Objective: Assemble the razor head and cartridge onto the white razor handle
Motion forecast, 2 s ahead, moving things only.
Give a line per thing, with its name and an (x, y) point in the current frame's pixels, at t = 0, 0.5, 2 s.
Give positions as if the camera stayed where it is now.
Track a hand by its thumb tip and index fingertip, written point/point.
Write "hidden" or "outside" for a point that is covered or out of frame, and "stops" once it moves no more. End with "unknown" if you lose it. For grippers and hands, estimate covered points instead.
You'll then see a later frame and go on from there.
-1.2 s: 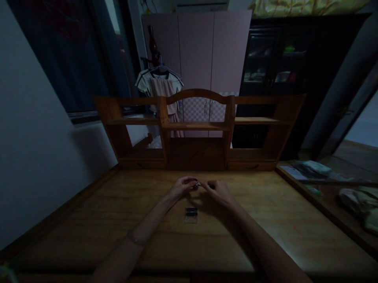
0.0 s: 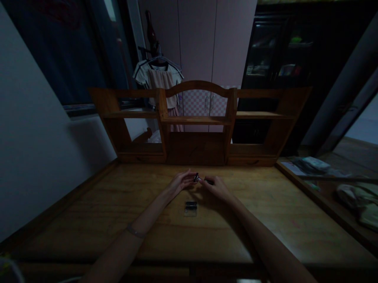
left hand: (190, 170)/(196, 174) (194, 175)/(199, 177) (190, 208)/(196, 210)

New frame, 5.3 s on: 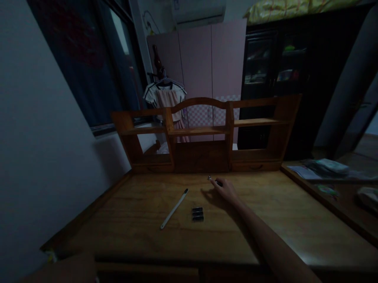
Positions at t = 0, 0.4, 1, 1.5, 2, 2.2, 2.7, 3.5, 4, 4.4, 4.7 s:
razor handle: (214, 182) (211, 182) (211, 181) (211, 181) (214, 178) (217, 173) (232, 178) (260, 195) (248, 203) stops
dark razor cartridge: (197, 210) (197, 210) (197, 210) (197, 210) (197, 210) (197, 210) (197, 210) (197, 210) (197, 210) (233, 206) (234, 206)
white toothbrush with dark bristles: (174, 209) (174, 209) (174, 209) (176, 205) (182, 183) (181, 184) (189, 212) (224, 211) (219, 214) stops
right hand: (213, 180)/(215, 187) (209, 182)/(211, 188) (210, 181)/(213, 187) (209, 181)/(213, 188) (213, 178)/(213, 177) (216, 176)/(216, 175) (231, 177)/(231, 178) (260, 194)/(260, 196) (249, 206)/(246, 206) stops

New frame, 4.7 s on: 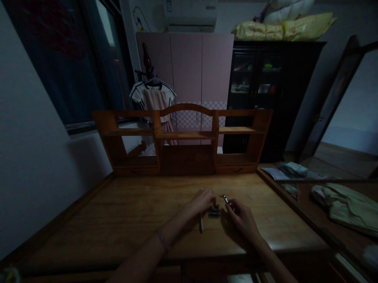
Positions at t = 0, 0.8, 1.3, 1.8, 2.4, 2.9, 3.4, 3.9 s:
razor handle: (228, 204) (224, 209) (222, 211) stops
right hand: (228, 206)/(227, 206) (225, 212)/(223, 210) (225, 213)/(222, 214) (223, 213)/(221, 217) (222, 213)/(222, 220) (222, 213)/(223, 221) (222, 213)/(223, 221) (221, 213)/(219, 217)

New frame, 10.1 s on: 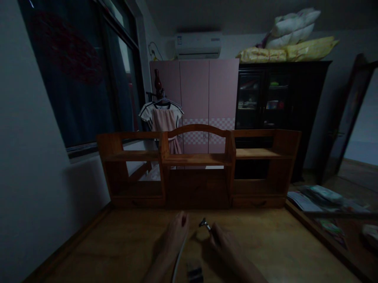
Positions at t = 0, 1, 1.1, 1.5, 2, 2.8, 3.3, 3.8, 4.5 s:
razor handle: (209, 229) (211, 228) (213, 227) (212, 230) (213, 233) (215, 231) (232, 221) (230, 225) (229, 224)
dark razor cartridge: (203, 222) (201, 223) (204, 221) (202, 225) (203, 226) (202, 227) (196, 251) (196, 264) (193, 265)
left hand: (188, 217)/(188, 223) (194, 223)/(201, 224) (192, 221)/(199, 222) (200, 226)/(203, 224) (198, 224)/(204, 226) (200, 230)/(204, 227) (196, 250)/(194, 248) (197, 259)/(194, 259) (192, 259)/(191, 254)
right hand: (213, 234)/(211, 234) (216, 232)/(213, 233) (217, 230)/(214, 230) (215, 233)/(213, 233) (214, 234)/(213, 238) (214, 231)/(218, 241) (233, 216)/(234, 230) (230, 219)/(231, 234) (230, 220)/(230, 232)

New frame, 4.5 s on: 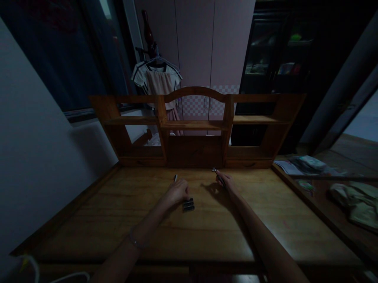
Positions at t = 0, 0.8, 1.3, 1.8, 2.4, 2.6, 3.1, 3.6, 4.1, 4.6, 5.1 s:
white toothbrush with dark bristles: (175, 180) (170, 193) (176, 181) (182, 168) (192, 173) (190, 171) (190, 171) (188, 168) (193, 170) stops
left hand: (188, 197)/(187, 194) (170, 191)/(168, 192) unknown

